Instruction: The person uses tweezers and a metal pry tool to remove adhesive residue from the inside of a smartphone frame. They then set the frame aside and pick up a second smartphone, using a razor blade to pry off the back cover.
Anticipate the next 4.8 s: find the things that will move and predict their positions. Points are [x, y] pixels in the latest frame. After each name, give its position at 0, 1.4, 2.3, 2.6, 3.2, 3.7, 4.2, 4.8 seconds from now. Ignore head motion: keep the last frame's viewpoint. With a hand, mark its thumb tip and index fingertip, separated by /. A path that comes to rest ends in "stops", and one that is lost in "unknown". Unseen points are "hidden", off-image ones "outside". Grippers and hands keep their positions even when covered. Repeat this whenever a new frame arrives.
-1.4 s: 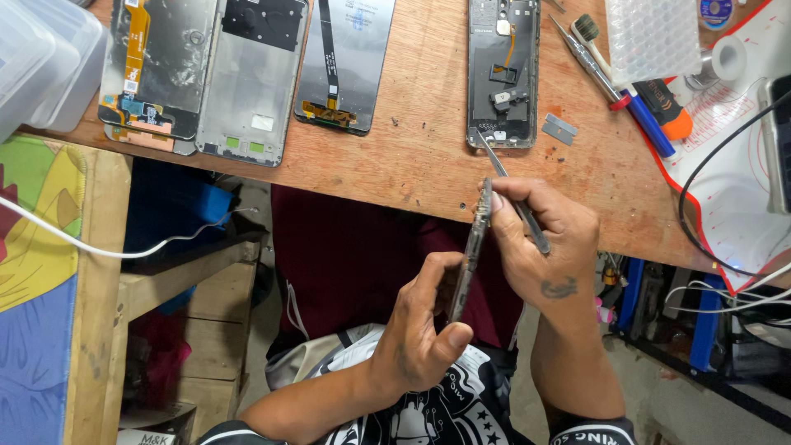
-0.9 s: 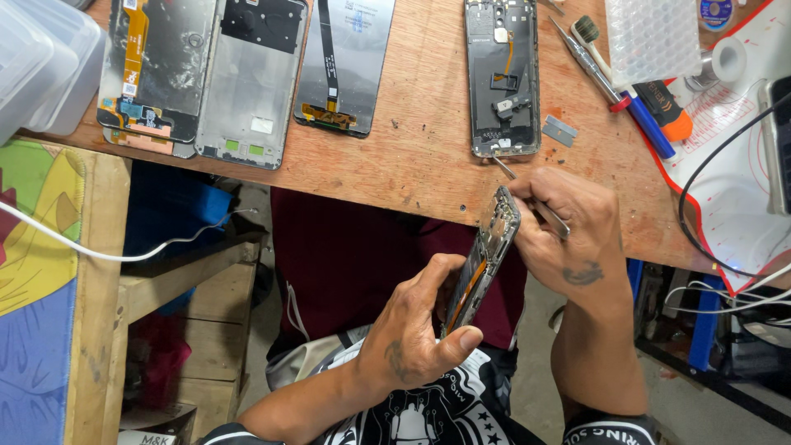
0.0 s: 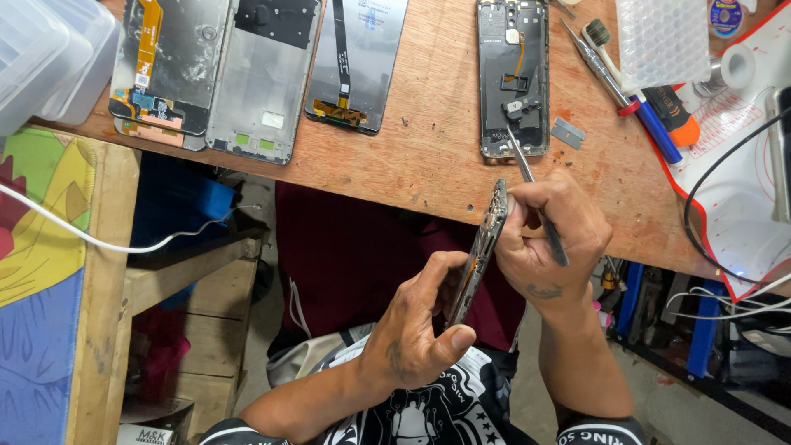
grey smartphone frame with black end: [478, 256] [486, 264] [479, 256] [474, 251] [466, 253] [482, 262] [442, 252] [414, 235]
metal tweezers: [535, 195] [541, 206] [536, 194] [532, 197] [528, 189] [538, 197] [540, 165] [503, 194]
left hand: [465, 335]/[469, 271] [481, 346]/[474, 272] [464, 337]/[473, 270] [457, 329]/[477, 268] [440, 332]/[477, 267] [479, 343]/[471, 264] [401, 284]/[475, 267] [374, 250]/[440, 250]
right hand: [518, 192]/[519, 197] [512, 196]/[523, 196] [513, 192]/[520, 197] [510, 203]/[515, 205] [507, 190]/[504, 179] [509, 191]/[519, 191] [518, 172]/[516, 163] [509, 235]/[504, 176]

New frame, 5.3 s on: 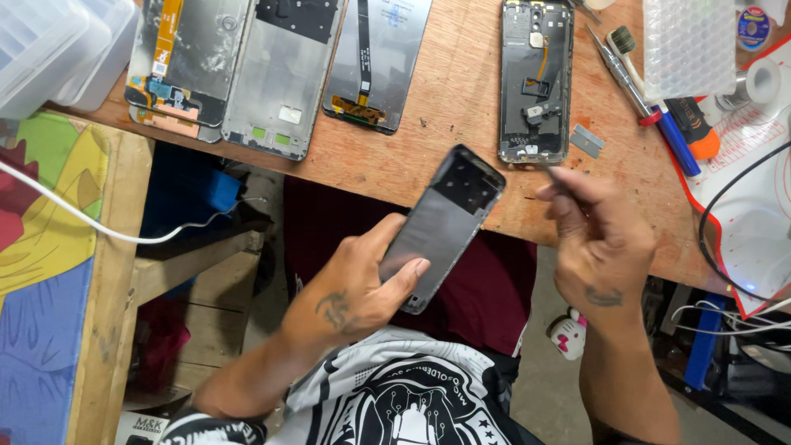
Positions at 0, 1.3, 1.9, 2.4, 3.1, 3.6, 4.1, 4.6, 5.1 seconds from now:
grey smartphone frame with black end: [436, 227] [399, 173] [389, 157] [389, 154] [382, 158] [384, 163] [375, 183] [380, 234] [374, 248]
metal tweezers: [571, 198] [510, 251] [482, 246] [478, 245] [455, 245] [451, 248] [493, 250] [476, 249] [459, 235]
left hand: [420, 268]/[412, 244] [416, 189]/[398, 114] [398, 175]/[407, 113] [397, 178]/[413, 118] [393, 185]/[403, 119] [394, 187]/[399, 121] [418, 211]/[380, 129] [418, 219]/[377, 187] [416, 234]/[396, 184]
right hand: [558, 191]/[559, 173] [499, 256]/[501, 229] [482, 259]/[471, 236] [480, 256]/[465, 233] [469, 259]/[452, 232] [453, 258]/[446, 235] [485, 256]/[494, 238] [473, 260]/[474, 229] [465, 262]/[456, 218]

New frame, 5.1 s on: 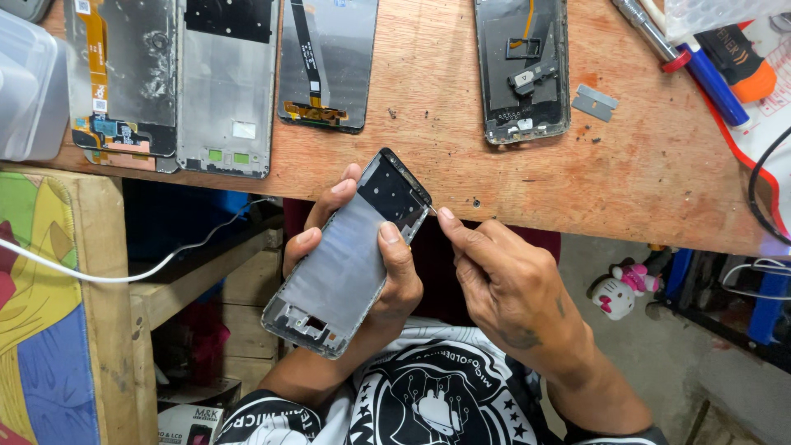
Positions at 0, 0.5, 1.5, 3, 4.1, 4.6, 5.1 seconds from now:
grey smartphone frame with black end: [347, 253] [349, 257] [325, 253] [356, 193] [351, 189] [348, 185] [350, 183]
metal tweezers: [447, 226] [449, 227] [452, 244] [483, 253] [496, 269] [496, 252] [475, 246]
left hand: [398, 230]/[363, 179] [404, 234]/[368, 182] [369, 231]/[302, 203] [397, 208]/[363, 130] [377, 195]/[364, 117] [373, 188]/[367, 118] [354, 181]/[374, 121]
right hand: [457, 256]/[441, 208] [456, 254]/[442, 207] [447, 254]/[454, 237] [478, 252]/[479, 233] [471, 280]/[491, 243] [491, 256]/[494, 239] [478, 253]/[488, 243]

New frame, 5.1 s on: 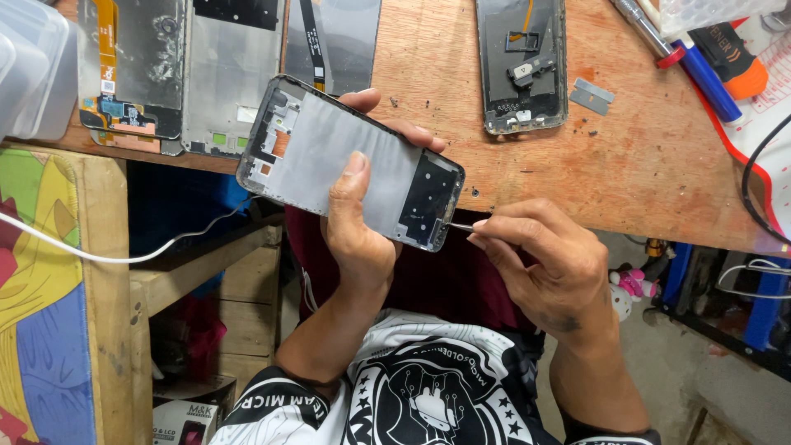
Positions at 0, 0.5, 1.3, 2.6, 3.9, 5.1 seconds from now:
metal tweezers: [472, 230] [470, 233] [465, 231] [460, 237] [471, 246] [506, 228]
left hand: [355, 160]/[374, 104] [345, 160]/[370, 106] [348, 159]/[370, 105] [343, 157]/[373, 101] [346, 154]/[377, 103] [355, 176]/[367, 105]
right hand: [475, 237]/[485, 226] [469, 252]/[470, 218] [474, 238]/[472, 221] [456, 250]/[460, 227] [446, 268]/[460, 228] [517, 243]/[500, 205]

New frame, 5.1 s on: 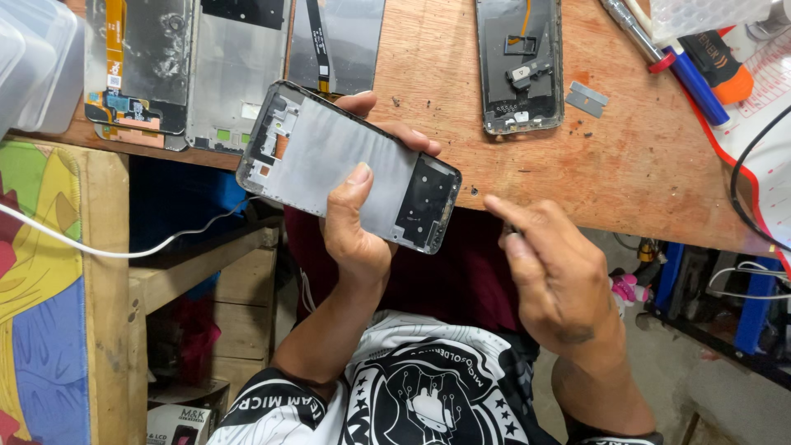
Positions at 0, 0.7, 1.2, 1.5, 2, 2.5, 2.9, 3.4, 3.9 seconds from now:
grey smartphone frame with black end: [349, 167] [357, 232] [355, 237] [354, 236] [355, 235] [346, 228] [336, 201] [350, 169] [349, 170]
metal tweezers: [507, 227] [466, 198] [447, 183] [445, 179] [443, 174] [443, 173] [476, 212] [484, 207] [487, 207]
left hand: [362, 173]/[374, 104] [394, 219]/[355, 176] [390, 223]/[346, 182] [388, 222]/[346, 184] [390, 221]/[348, 180] [378, 216]/[335, 172] [334, 200]/[363, 147] [335, 157]/[381, 120] [346, 171]/[381, 126]
right hand: [518, 242]/[502, 205] [460, 203]/[465, 180] [463, 212]/[450, 183] [465, 211]/[446, 180] [468, 206]/[441, 169] [470, 192]/[446, 160] [484, 221]/[482, 200] [482, 213]/[490, 198] [474, 213]/[486, 199]

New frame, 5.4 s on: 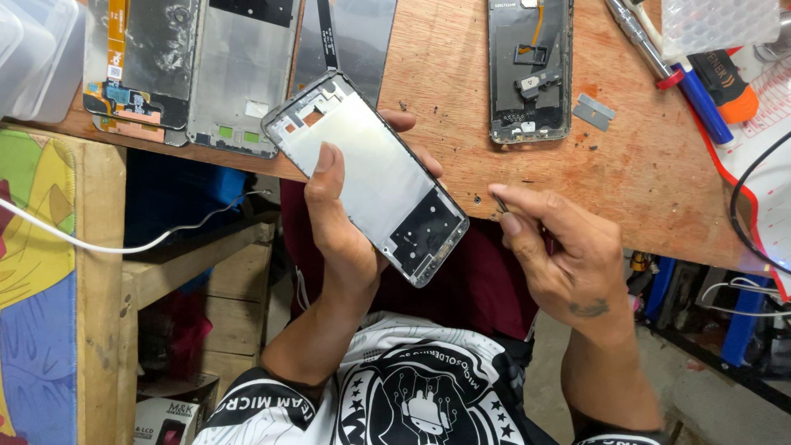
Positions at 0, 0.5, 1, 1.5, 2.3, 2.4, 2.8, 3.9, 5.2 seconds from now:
grey smartphone frame with black end: [365, 178] [373, 175] [406, 145] [450, 134] [432, 129] [428, 130] [423, 134] [418, 135] [415, 134]
metal tweezers: [506, 210] [510, 234] [552, 219] [537, 272] [518, 240] [559, 292] [512, 288] [493, 271] [498, 265]
left hand: [318, 147]/[398, 119] [336, 138]/[411, 123] [422, 166]/[430, 158] [429, 131]/[432, 82] [442, 191]/[425, 146] [442, 186]/[419, 128] [442, 189]/[407, 131] [440, 194]/[409, 138] [437, 190]/[408, 140]
right hand: [506, 217]/[504, 195] [515, 237]/[506, 231] [548, 218]/[557, 187] [522, 269]/[539, 212] [492, 244]/[525, 216] [554, 250]/[543, 215] [494, 253]/[512, 248] [482, 228]/[489, 225] [478, 228]/[493, 240]

